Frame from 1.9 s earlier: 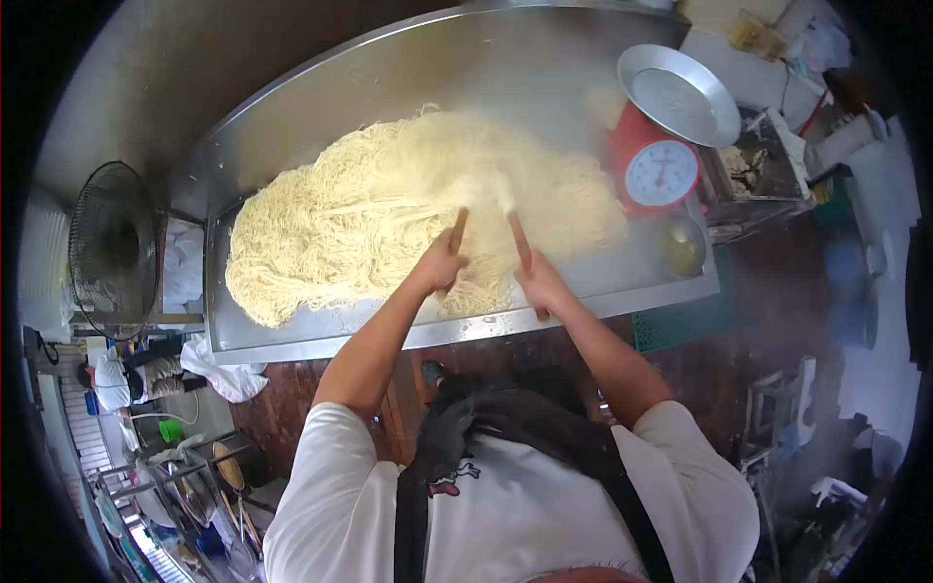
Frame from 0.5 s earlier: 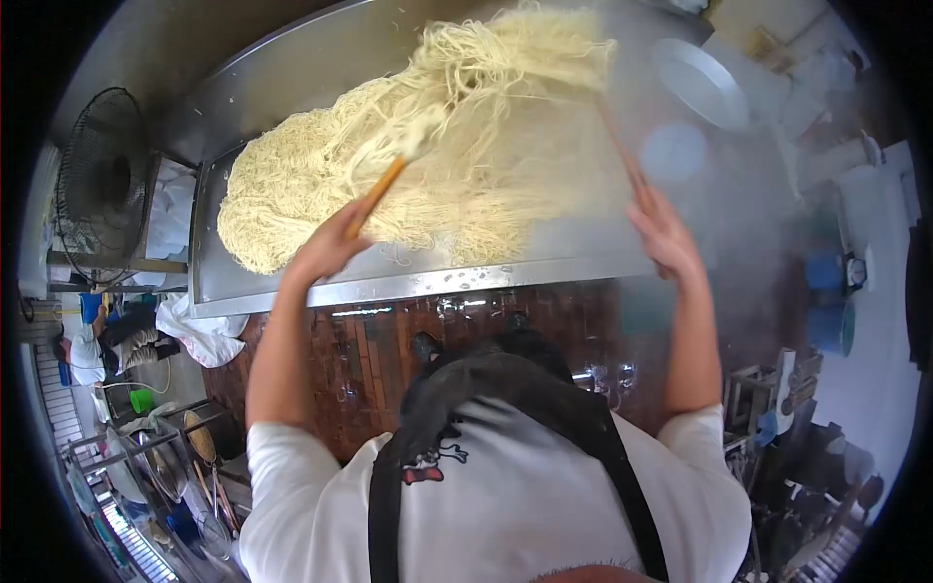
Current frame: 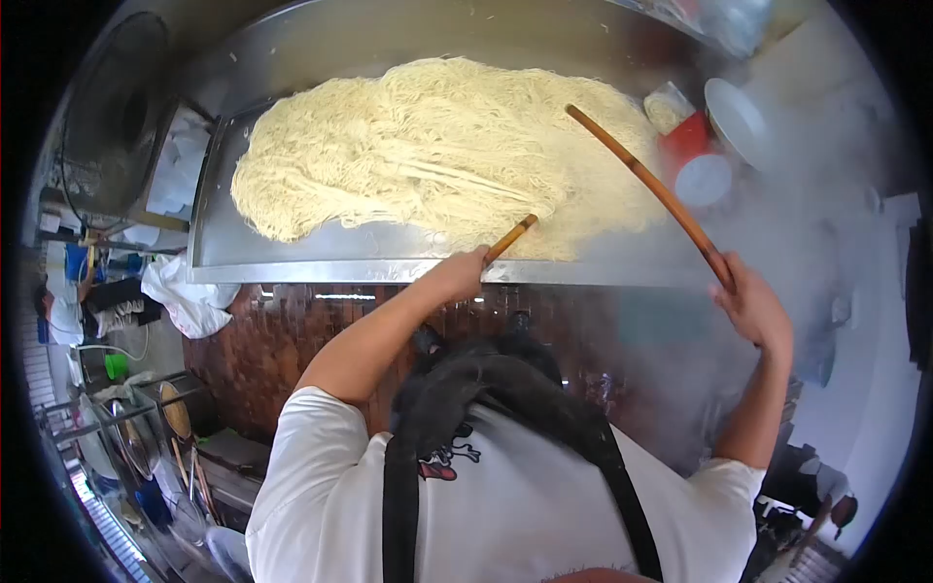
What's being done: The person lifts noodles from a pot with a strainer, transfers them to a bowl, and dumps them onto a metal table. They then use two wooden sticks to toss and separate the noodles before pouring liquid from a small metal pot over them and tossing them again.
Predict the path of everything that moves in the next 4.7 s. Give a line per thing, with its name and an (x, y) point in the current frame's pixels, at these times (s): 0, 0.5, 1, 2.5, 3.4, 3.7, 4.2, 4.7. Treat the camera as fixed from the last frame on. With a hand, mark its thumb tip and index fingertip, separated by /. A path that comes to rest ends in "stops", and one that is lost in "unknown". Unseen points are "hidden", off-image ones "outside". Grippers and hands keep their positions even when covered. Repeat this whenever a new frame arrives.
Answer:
yellowish wooden stick: (506, 242) (269, 216) (319, 193) (213, 208) (206, 220) (241, 252) (216, 251) (190, 279)
reddish-brown wooden stick: (660, 191) (395, 228) (559, 148) (331, 140) (284, 145) (303, 209) (228, 232) (312, 223)
pile of yellow noodles: (445, 157) (389, 159) (387, 138) (253, 154) (255, 162) (289, 159) (258, 176) (284, 170)
left hand: (471, 276)/(480, 256) (238, 302)/(238, 270) (276, 258)/(288, 226) (174, 264)/(182, 234) (189, 274)/(191, 255) (224, 306)/(224, 284) (212, 280)/(211, 267) (166, 351)/(169, 323)
right hand: (716, 295)/(725, 270) (433, 274)/(425, 247) (636, 221)/(626, 188) (355, 178)/(374, 163) (291, 179)/(306, 166) (320, 244)/(329, 228) (232, 261)/(239, 250) (331, 256)/(332, 234)

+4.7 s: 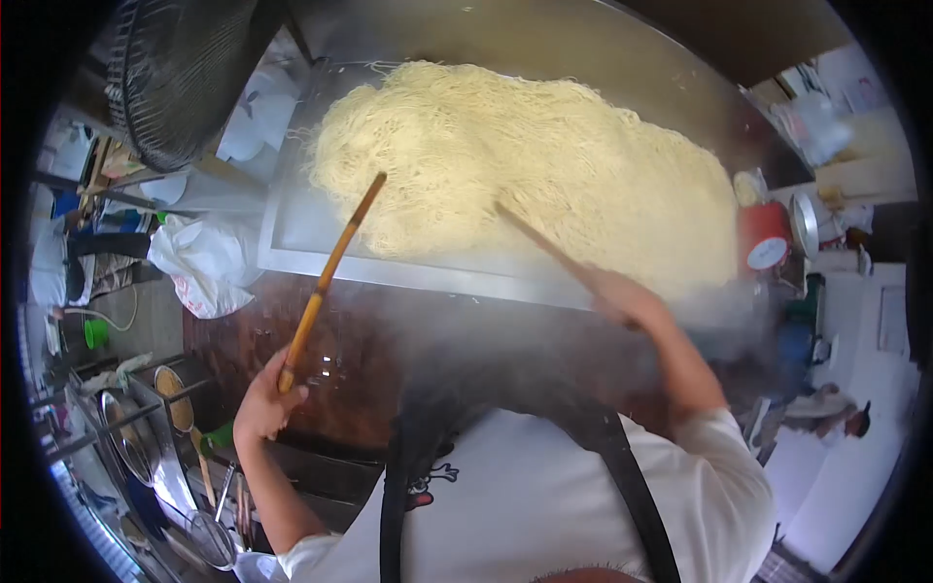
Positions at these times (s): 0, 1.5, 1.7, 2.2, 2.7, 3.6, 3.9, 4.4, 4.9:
yellowish wooden stick: (325, 278) (455, 244) stops
reddish-brown wooden stick: (547, 245) (568, 269) stops
small metal pot: hidden (753, 296) (740, 291) (736, 289) (675, 240) (374, 234) (391, 177) (505, 109) (657, 133)
small metal ladle: hidden hidden hidden (730, 303) (676, 244) (412, 206) (432, 147) (545, 97) (672, 144)
pile of yellow noodles: (518, 172) (539, 174) stops
left hand: (306, 396)/(298, 349) (673, 297)/(674, 257) (680, 300)/(677, 264) (734, 288)/(720, 287) (656, 258)/(648, 249) (367, 250)/(372, 255) (386, 189)/(388, 196) (502, 114)/(492, 124) (658, 132)/(642, 134)
right hand: (594, 294)/(580, 267) (753, 309)/(748, 309) (743, 310)/(742, 310) (744, 305)/(742, 300) (693, 291)/(684, 280) (440, 167)/(437, 182) (467, 135)/(467, 139) (590, 94)/(579, 98) (703, 154)/(692, 155)

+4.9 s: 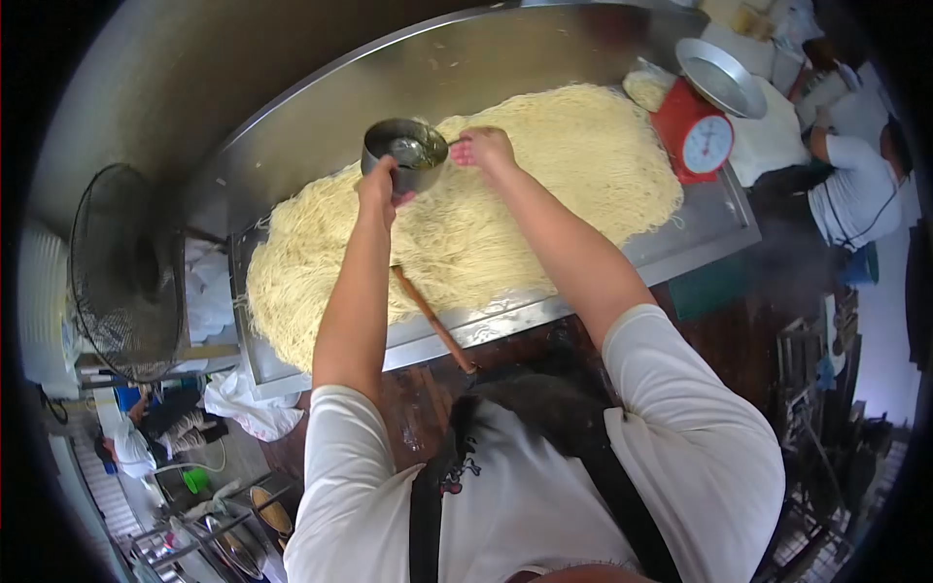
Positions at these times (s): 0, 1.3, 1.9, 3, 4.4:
small metal pot: (404, 156) (515, 205) (392, 271) (263, 352) (660, 219)
small metal ladle: (433, 147) (546, 197) (408, 265) (267, 346) (709, 216)
left hand: (396, 159)/(396, 168) (507, 211)/(510, 215) (393, 285)/(386, 284) (281, 362)/(257, 371) (653, 232)/(654, 232)
right hand: (464, 129)/(456, 141) (563, 180)/(561, 187) (422, 250)/(428, 253) (284, 324)/(289, 333) (717, 297)/(711, 275)

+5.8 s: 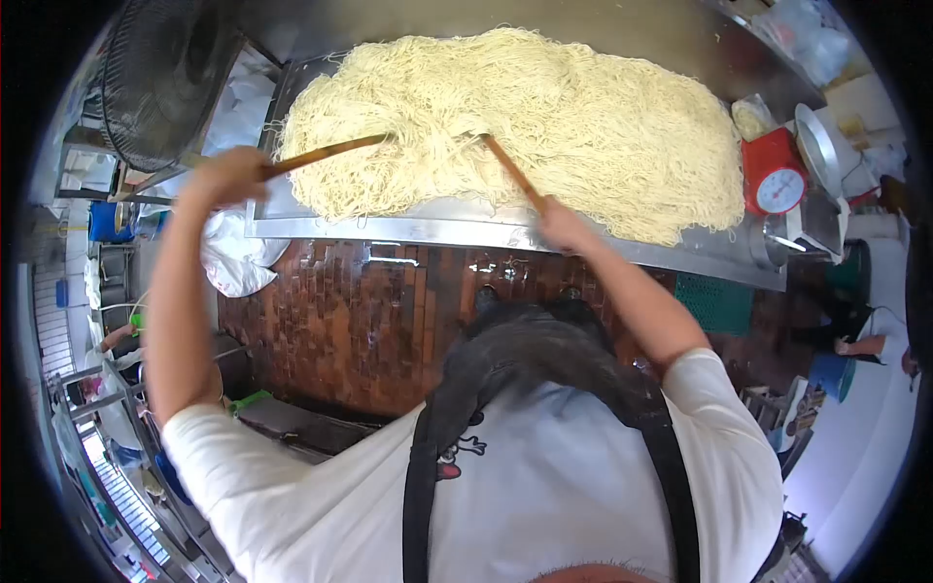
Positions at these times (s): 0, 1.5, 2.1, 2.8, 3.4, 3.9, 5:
yellowish wooden stick: (318, 154) (718, 137) (691, 146) (674, 157) (748, 138) (681, 171) (664, 191)
reddish-brown wooden stick: (518, 176) (750, 154) (743, 163) (747, 196) (777, 186) (720, 187) (710, 217)
pile of yellow noodles: (510, 134) (674, 135) (661, 127) (656, 127) (681, 132) (645, 131) (637, 137)
left hand: (260, 196)/(256, 179) (729, 169)/(715, 151) (693, 180)/(683, 161) (655, 190)/(651, 173) (748, 175)/(740, 157) (675, 204)/(667, 183) (653, 225)/(650, 201)
right hand: (542, 219)/(546, 207) (765, 197)/(763, 188) (755, 186)/(757, 184) (757, 234)/(755, 232) (784, 224)/(781, 224) (730, 228)/(730, 223) (716, 258)/(717, 251)

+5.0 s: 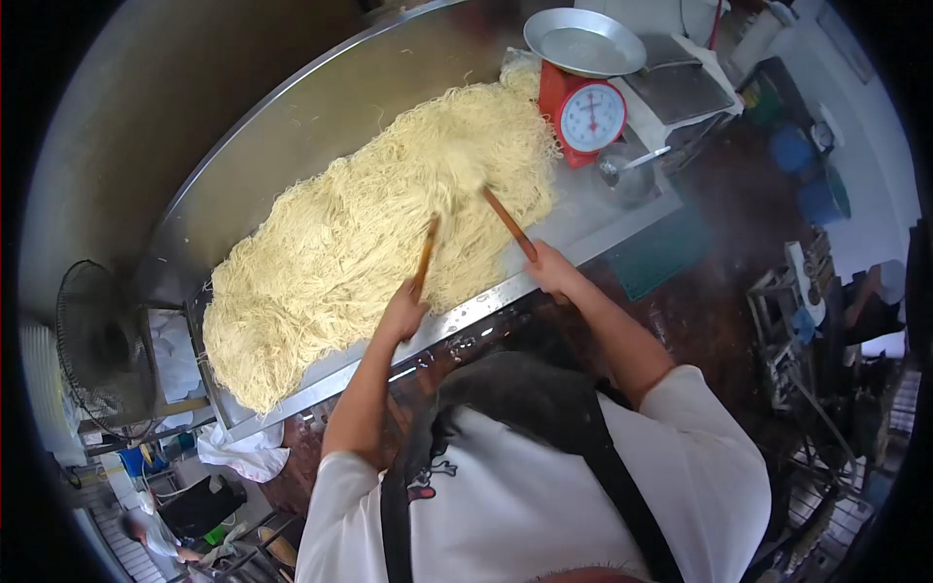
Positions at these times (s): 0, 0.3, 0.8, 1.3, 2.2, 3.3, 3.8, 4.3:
yellowish wooden stick: (426, 259) (417, 278) (349, 309) (418, 300) (431, 297) (444, 301) stops
reddish-brown wooden stick: (512, 226) (519, 253) (568, 244) (560, 240) (556, 234) (483, 255) (473, 271) (480, 264)
left hand: (426, 303)/(416, 280) (421, 317)/(412, 294) (326, 380)/(327, 350) (393, 363)/(388, 340) (419, 358)/(402, 343) (452, 313)/(454, 284) (450, 321)/(449, 287) (446, 317)/(448, 277)
right hand: (532, 267)/(534, 256) (530, 291)/(537, 281) (586, 293)/(593, 277) (590, 297)/(597, 279) (577, 293)/(592, 268) (466, 292)/(456, 276) unknown

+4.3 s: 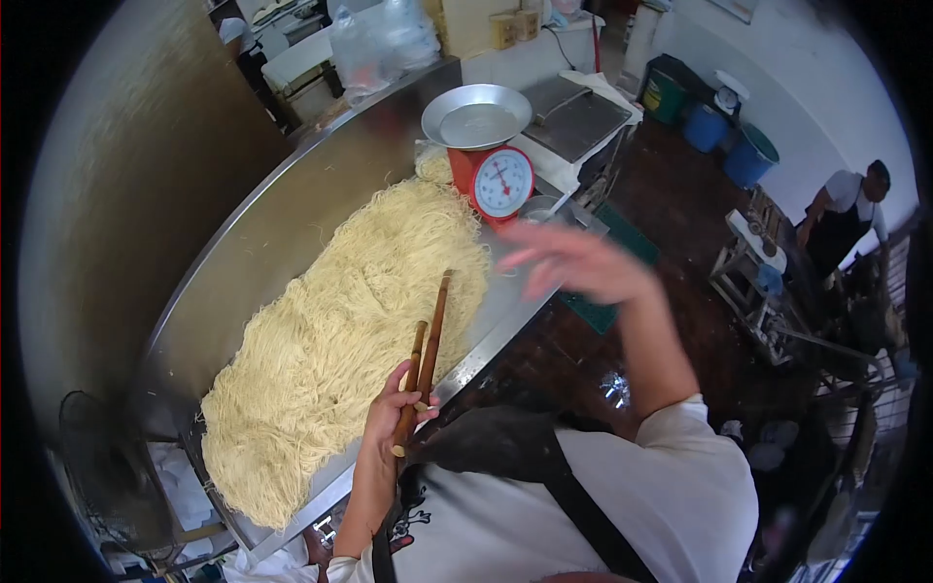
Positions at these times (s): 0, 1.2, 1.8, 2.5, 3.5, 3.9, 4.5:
yellowish wooden stick: (411, 382) (397, 394) (301, 364) (349, 384) (325, 438) (319, 440) (327, 375)
reddish-brown wooden stick: (433, 344) (450, 352) (440, 354) (434, 351) (424, 358) (327, 296) (415, 303)
pile of yellow noodles: (343, 335) (343, 335) (343, 335) (343, 335) (343, 335) (343, 335) (320, 353)
left hand: (417, 397)/(411, 362) (405, 412)/(406, 397) (300, 452)/(287, 427) (355, 438)/(344, 418) (344, 472)/(334, 456) (336, 470)/(325, 453) (339, 400)/(328, 384)
right hand: (551, 271)/(514, 232) (454, 386)/(481, 388) (423, 386)/(442, 388) (411, 401)/(427, 411) (407, 417)/(404, 413) (306, 237)/(318, 197) (467, 314)/(463, 301)

